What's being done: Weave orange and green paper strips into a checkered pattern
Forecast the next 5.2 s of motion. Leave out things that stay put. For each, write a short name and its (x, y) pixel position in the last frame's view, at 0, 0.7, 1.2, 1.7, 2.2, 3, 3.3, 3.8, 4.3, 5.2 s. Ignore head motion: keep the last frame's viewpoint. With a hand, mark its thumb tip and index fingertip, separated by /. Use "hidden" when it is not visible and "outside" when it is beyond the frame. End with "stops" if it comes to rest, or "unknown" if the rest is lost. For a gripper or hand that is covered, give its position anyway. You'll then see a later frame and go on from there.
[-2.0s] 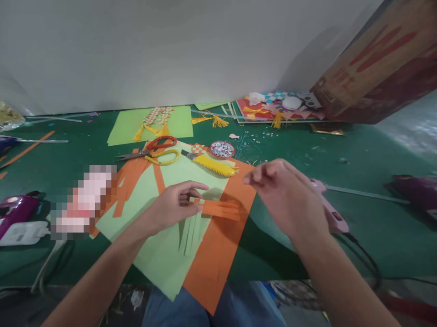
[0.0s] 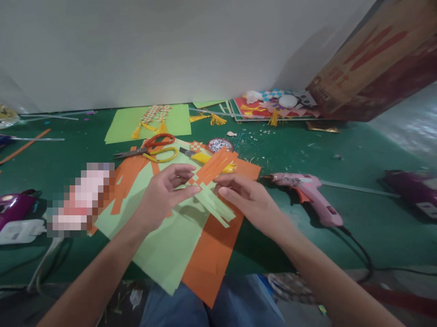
woven orange and green paper strips: (203, 184) (204, 182) (205, 186) (204, 184) (189, 167) (230, 178) (232, 174) (229, 178) (226, 178) (203, 193)
left hand: (202, 187)/(195, 171) (206, 189)/(199, 175) (210, 196)/(203, 176) (208, 192)/(200, 175) (190, 171)/(183, 167) (200, 190)/(204, 176) (206, 235)/(211, 224) (202, 222)/(200, 204) (203, 227)/(204, 204) (195, 196)/(194, 200)
right hand: (219, 189)/(214, 185) (216, 195)/(219, 192) (215, 196)/(213, 202) (238, 178)/(237, 184) (246, 175)/(248, 202) (234, 175)/(238, 185) (238, 171)/(242, 180) (236, 174)/(240, 184) (233, 173)/(236, 183) (207, 192)/(210, 201)

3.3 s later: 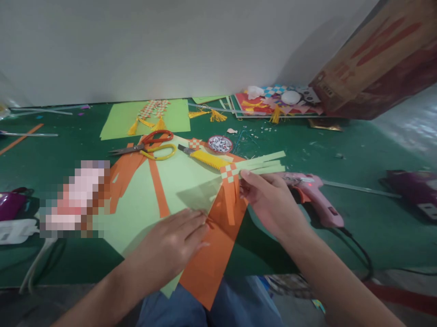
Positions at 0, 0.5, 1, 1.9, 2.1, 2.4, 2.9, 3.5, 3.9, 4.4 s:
woven orange and green paper strips: (231, 174) (228, 178) (226, 178) (201, 193) (197, 197) (183, 194) (205, 207) (200, 211) (204, 210) (210, 209)
left hand: (204, 237)/(209, 225) (199, 223)/(198, 205) (201, 228)/(202, 205) (193, 196)/(192, 200) (194, 197)/(187, 210) (180, 192)/(177, 201) (199, 207)/(194, 214) (202, 206)/(194, 217) (204, 206)/(189, 221) (204, 211)/(204, 226)
right hand: (238, 171)/(242, 180) (236, 174)/(239, 184) (233, 173)/(236, 183) (205, 192)/(208, 202) (207, 198)/(210, 208) (262, 178)/(256, 185) (213, 201)/(223, 217) (230, 202)/(225, 207) (219, 209)/(210, 206) (221, 210)/(215, 220)

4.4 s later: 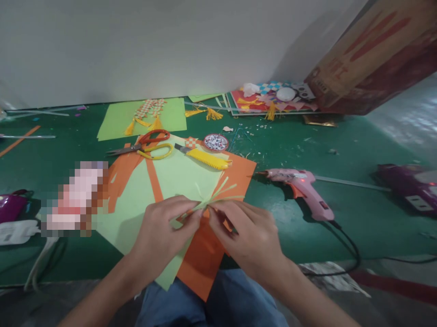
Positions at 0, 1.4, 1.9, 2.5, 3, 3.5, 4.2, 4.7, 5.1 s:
woven orange and green paper strips: (204, 206) (185, 191) (197, 199) (197, 201) (198, 201) (193, 194) (190, 194) (189, 194) (183, 191)
left hand: (198, 209)/(199, 223) (186, 186)/(179, 176) (199, 197)/(193, 186) (197, 192)/(195, 184) (199, 195)/(195, 193) (195, 192)/(186, 180) (200, 197)/(192, 188) (198, 198)/(194, 195) (193, 194)/(190, 182)
right hand: (215, 207)/(210, 217) (231, 192)/(223, 195) (203, 195)/(203, 197) (226, 178)/(220, 197) (208, 193)/(208, 200) (210, 197)/(208, 188) (220, 195)/(218, 186) (223, 197)/(220, 189) (239, 184)/(235, 181)

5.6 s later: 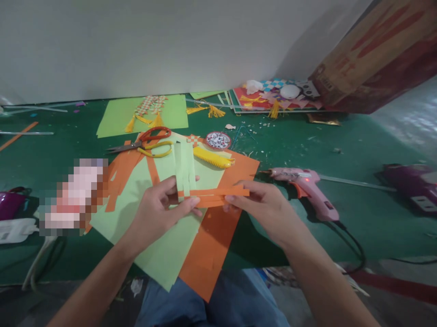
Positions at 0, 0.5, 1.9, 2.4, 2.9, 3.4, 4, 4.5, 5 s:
left hand: (200, 198)/(199, 184) (204, 203)/(200, 200) (196, 191)/(180, 210) (187, 203)/(195, 202) (187, 205)/(190, 207) (198, 204)/(192, 208) (194, 199)/(190, 208) (192, 201)/(189, 209) (190, 198)/(190, 207)
right hand: (223, 196)/(228, 206) (220, 194)/(221, 205) (206, 197)/(209, 208) (201, 192)/(205, 202) (216, 209)/(214, 206) (222, 200)/(219, 204) (213, 193)/(205, 192) (313, 206)/(318, 203) (292, 197)/(303, 198)

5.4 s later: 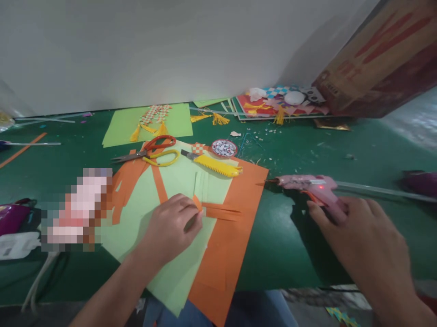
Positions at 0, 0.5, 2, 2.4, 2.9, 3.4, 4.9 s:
woven orange and green paper strips: (203, 207) (203, 207) (205, 208) (205, 206) (209, 206) (208, 207) (212, 208)
pink hot glue gun: (320, 189) (251, 190) (253, 189) (308, 189) (326, 194) (327, 194) (339, 196)
left hand: (201, 209)/(197, 220) (199, 209)/(199, 218) (201, 212)/(202, 216) (199, 208)/(205, 202) (202, 209)/(208, 201) (199, 208)/(206, 203) (204, 206)/(213, 206)
right hand: (311, 200)/(326, 202) (256, 207)/(265, 201) (260, 206)/(270, 196) (304, 209)/(318, 195) (319, 211)/(329, 205) (320, 212)/(333, 204) (330, 214)/(345, 208)

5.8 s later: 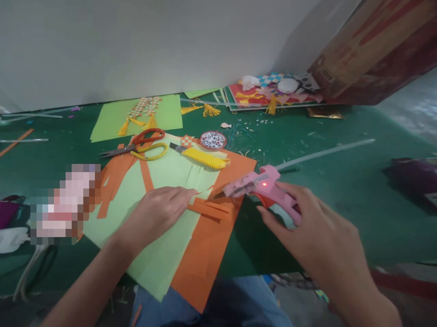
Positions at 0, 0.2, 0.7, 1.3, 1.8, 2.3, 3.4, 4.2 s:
pink hot glue gun: (263, 183) (245, 181) (234, 180) (235, 179) (235, 179) (235, 179) (235, 179) (275, 179)
left hand: (188, 200)/(195, 194) (187, 200)/(193, 196) (186, 200)/(193, 196) (204, 208)/(194, 199) (189, 194)/(189, 201) (187, 193)/(189, 200) (187, 195)/(191, 198) (193, 197)/(194, 195)
right hand: (265, 203)/(276, 187) (248, 199)/(257, 184) (243, 198)/(247, 187) (243, 199)/(246, 189) (244, 199)/(247, 192) (245, 199)/(245, 191) (241, 199)/(248, 190) (275, 198)/(288, 187)

